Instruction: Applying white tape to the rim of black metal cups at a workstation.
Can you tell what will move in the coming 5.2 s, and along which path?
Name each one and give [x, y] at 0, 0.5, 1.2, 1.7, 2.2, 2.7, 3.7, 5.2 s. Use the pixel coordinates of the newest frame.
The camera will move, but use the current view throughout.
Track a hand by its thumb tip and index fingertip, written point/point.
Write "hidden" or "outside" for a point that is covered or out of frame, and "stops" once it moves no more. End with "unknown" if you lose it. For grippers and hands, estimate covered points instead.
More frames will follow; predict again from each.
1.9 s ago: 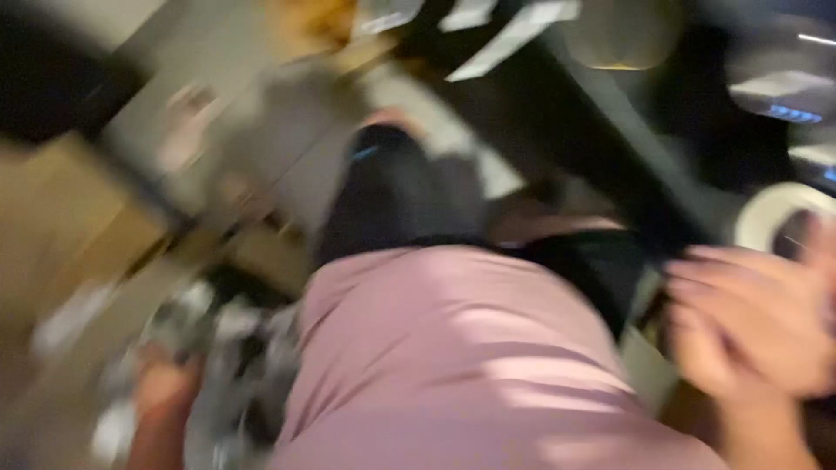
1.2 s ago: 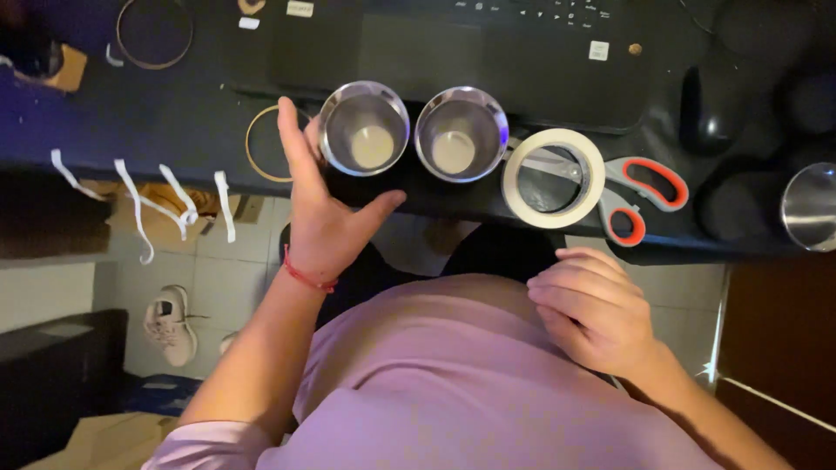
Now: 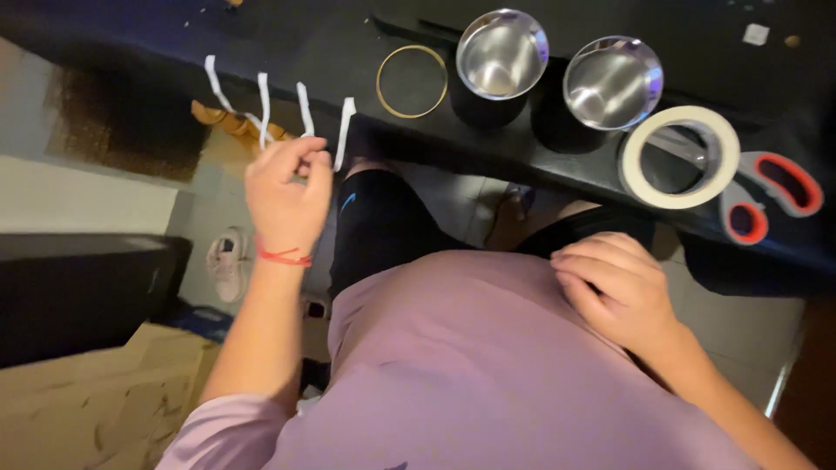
thin gold ring: [411, 81] [411, 81] [420, 70] [567, 54] [636, 67] [638, 71] [621, 76] [515, 46]
left hand: [319, 155]/[326, 146] [400, 133]/[404, 125] [407, 124]/[406, 111] [471, 124]/[492, 142] [572, 97]/[577, 120] [585, 96]/[574, 114] [570, 144]/[602, 24] [483, 117]/[484, 13]
right hand: [558, 272]/[553, 270] [585, 256]/[573, 258] [550, 236]/[564, 258] [638, 189]/[633, 196] [662, 106]/[647, 83] [655, 108]/[636, 84] [653, 106]/[634, 87] [581, 108]/[608, 48]

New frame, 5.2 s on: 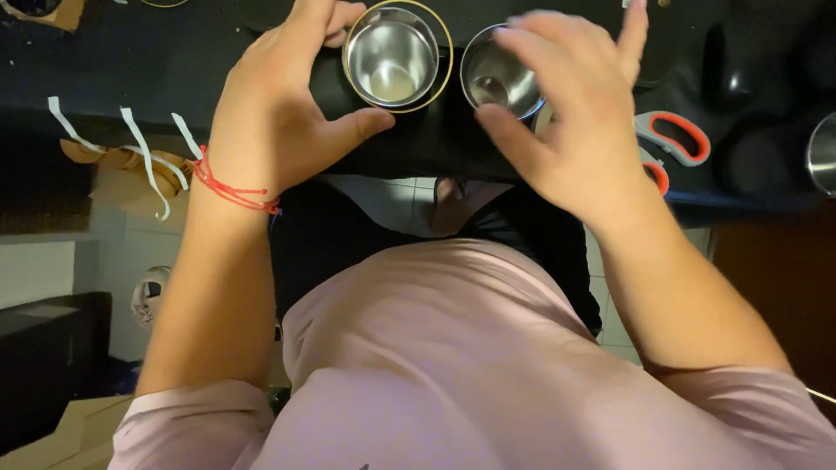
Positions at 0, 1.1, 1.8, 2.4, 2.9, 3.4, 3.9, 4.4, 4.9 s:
thin gold ring: [398, 56] [391, 57] [391, 57] [389, 46] [226, 62] stops
thin dull gold ring: [163, 3] [163, 3] [163, 3] [163, 3] [163, 3] outside [389, 35] [394, 52] [391, 31]
left hand: [388, 126]/[360, 16] [386, 122]/[360, 18] [384, 121]/[360, 23] [396, 115]/outside [245, 106]/[176, 25] [180, 6]/outside [360, 78]/[327, 115] [356, 82]/[357, 108] [352, 78]/[358, 103]
right hand: [484, 104]/[497, 39] [429, 103]/[445, 48] [427, 101]/[442, 50] [438, 117]/outside [497, 133]/[527, 40] [534, 162]/[553, 99] [500, 145]/[508, 101] [491, 148]/[499, 98] [493, 153]/[501, 110]

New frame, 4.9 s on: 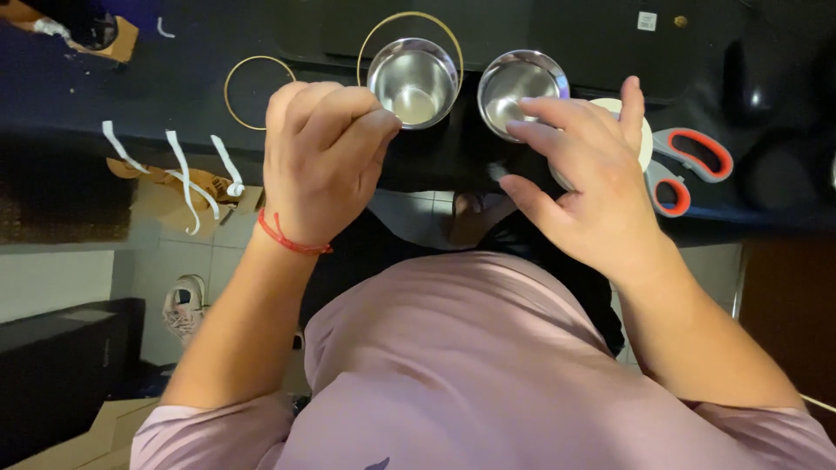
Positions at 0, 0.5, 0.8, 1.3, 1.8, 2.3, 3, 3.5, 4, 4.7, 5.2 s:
black metal cup with steel interior: [413, 91] [413, 91] [413, 91] [408, 99] [395, 108] [397, 105] [397, 105] [397, 105] [397, 105] [377, 113] [434, 282]
black metal cup with steel interior: [520, 101] [520, 101] [520, 101] [508, 109] [486, 113] [480, 130] stops
thin dull gold ring: [410, 68] [191, 26] [216, 21] [216, 21] [216, 21] [216, 21] [216, 21] [216, 21] [216, 21] [216, 21] hidden
strip of white tape: [120, 149] [120, 149] [120, 149] [120, 149] [120, 149] [120, 149] [120, 149] [77, 185] [482, 265] [536, 256] [464, 258]
left hand: [374, 110]/[379, 132] [219, 40]/[222, 42] [253, 65]/[249, 28] [428, 147]/[380, 51] [420, 162]/[362, 66] [175, 229]/[196, 231] [113, 166]/[115, 157] [68, 202]/[96, 198] [475, 293]/[493, 248] [400, 147]/[354, 78] [430, 287]/[434, 200]
right hand: [506, 175]/[514, 135] [544, 191]/[550, 162] [528, 164]/[587, 61] [484, 151]/[578, 29] [468, 157]/[547, 38] [513, 237]/[508, 231] [476, 271]/[465, 263] [461, 275]/[449, 261] [490, 238]/[494, 241] [543, 232]/[528, 240] [479, 268]/[461, 195]

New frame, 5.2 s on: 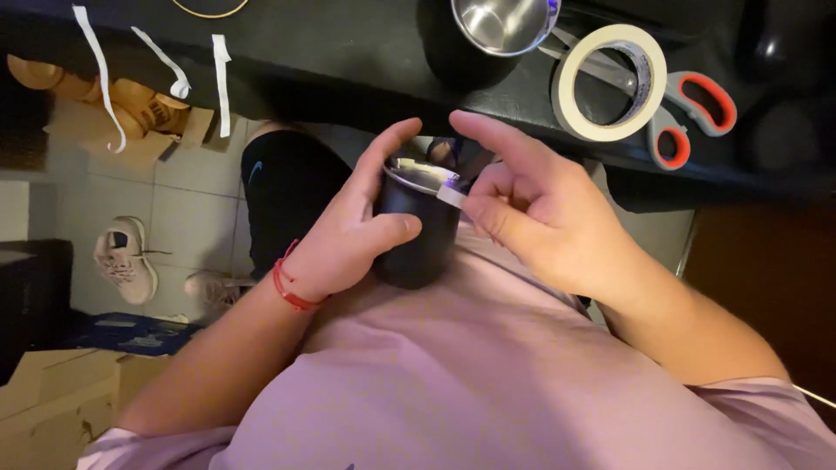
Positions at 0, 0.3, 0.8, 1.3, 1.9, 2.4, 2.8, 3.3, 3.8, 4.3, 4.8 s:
black metal cup with steel interior: [417, 222] [418, 227] [418, 237] [426, 235] [424, 238] [423, 233] [424, 238] [427, 245] [431, 258] stops
strip of white tape: [452, 197] [451, 206] [445, 221] [454, 216] [447, 210] [450, 207] [448, 213] [447, 217] [438, 227] [431, 233] [435, 235]
left hand: [412, 227]/[421, 125] [437, 226]/[426, 140] [448, 252]/[442, 156] [435, 202]/[446, 156] [433, 199]/[448, 160] [435, 201]/[452, 149] [433, 195]/[446, 145] [422, 195]/[451, 146] [412, 200]/[465, 146] [400, 204]/[452, 143] [403, 203]/[463, 147]
right hand: [472, 206]/[457, 118] [465, 210]/[455, 120] [459, 222]/[446, 182] [479, 225]/[468, 152] [470, 212]/[465, 144] [473, 205]/[464, 146] [472, 214]/[455, 177] [480, 220]/[469, 153] [471, 233]/[473, 253] [467, 235]/[450, 239] [485, 240]/[453, 234]

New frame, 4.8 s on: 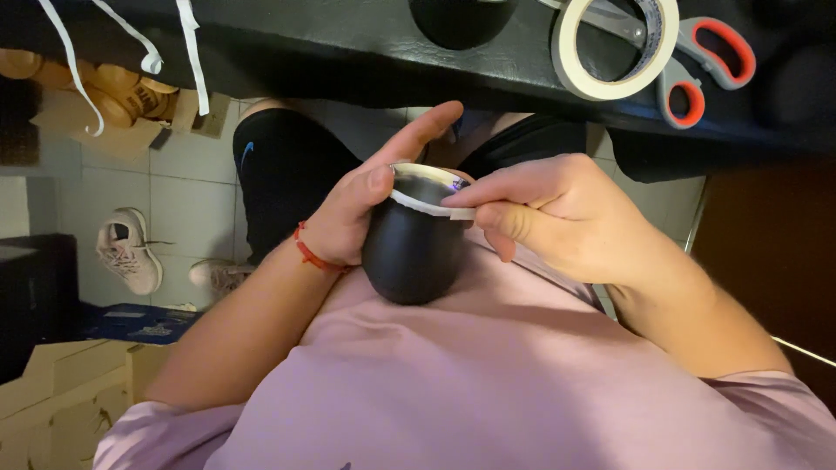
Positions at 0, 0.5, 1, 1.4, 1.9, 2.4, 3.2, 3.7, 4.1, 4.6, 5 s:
black metal cup with steel interior: [417, 234] [417, 237] [409, 228] [410, 232] [406, 222] [408, 242] [389, 256] [390, 264] [395, 267] [336, 261] [205, 320]
strip of white tape: [428, 209] [428, 208] [387, 202] [428, 206] [404, 203] [415, 221] [398, 309] [402, 315] [398, 306] [348, 258] [199, 311]
left hand: [387, 172]/[455, 112] [385, 172]/[451, 113] [445, 214]/[397, 81] [402, 193]/[421, 99] [419, 202]/[397, 83] [363, 189]/[433, 108] [378, 322]/[367, 111] [372, 329]/[362, 132] [355, 312]/[392, 127] [235, 245]/[312, 143] [118, 345]/[186, 183]
right hand: [479, 210]/[446, 206] [471, 202]/[437, 182] [445, 212]/[446, 241] [456, 204]/[423, 158] [443, 210]/[448, 228] [465, 214]/[438, 194] [466, 274]/[469, 223] [461, 248]/[462, 252] [450, 253]/[475, 254] [401, 230]/[400, 230] [261, 97]/[264, 66]

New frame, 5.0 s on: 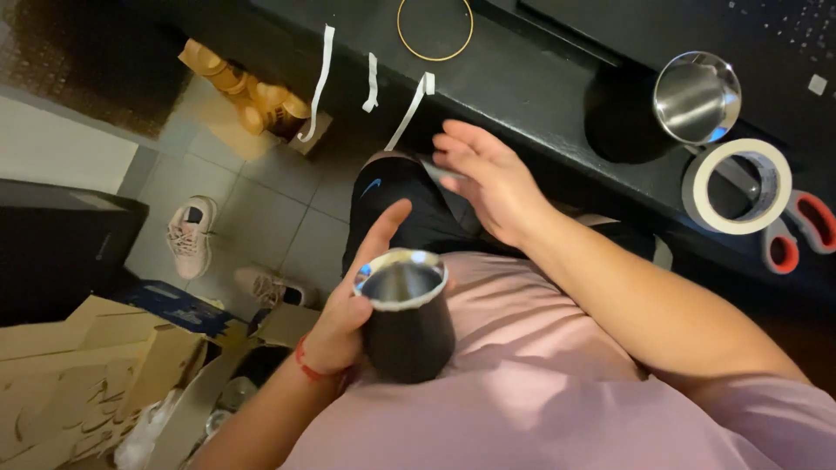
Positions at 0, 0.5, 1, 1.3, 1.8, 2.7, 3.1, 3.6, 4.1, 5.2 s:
black metal cup with steel interior: [405, 313] [392, 298] [400, 292] [418, 277] [492, 280] [510, 297] [486, 286] [495, 286] [526, 285] [518, 288]
strip of white tape: [402, 304] [392, 298] [400, 287] [422, 262] [511, 265] [499, 273] [469, 273] [469, 262] [509, 265] [502, 265]
strip of white tape: [411, 111] [411, 111] [409, 121] [497, 169] [589, 275] [532, 289] [564, 290] [552, 287] [542, 283] [547, 281]
left hand: [367, 311]/[404, 202] [346, 279]/[395, 210] [364, 262]/[406, 204] [385, 238]/[410, 189] [487, 234]/[503, 190] [517, 286]/[512, 208] [500, 303]/[501, 203] [509, 277]/[496, 205] [544, 296]/[527, 200] [555, 310]/[520, 196]
right hand: [451, 155]/[449, 132] [428, 122]/[418, 122] [414, 111]/[404, 113] [492, 173]/[496, 170] [574, 263]/[630, 297] [543, 285]/[588, 328] [542, 299]/[576, 323] [563, 285]/[618, 320] [555, 278]/[603, 320] [554, 281]/[594, 324]

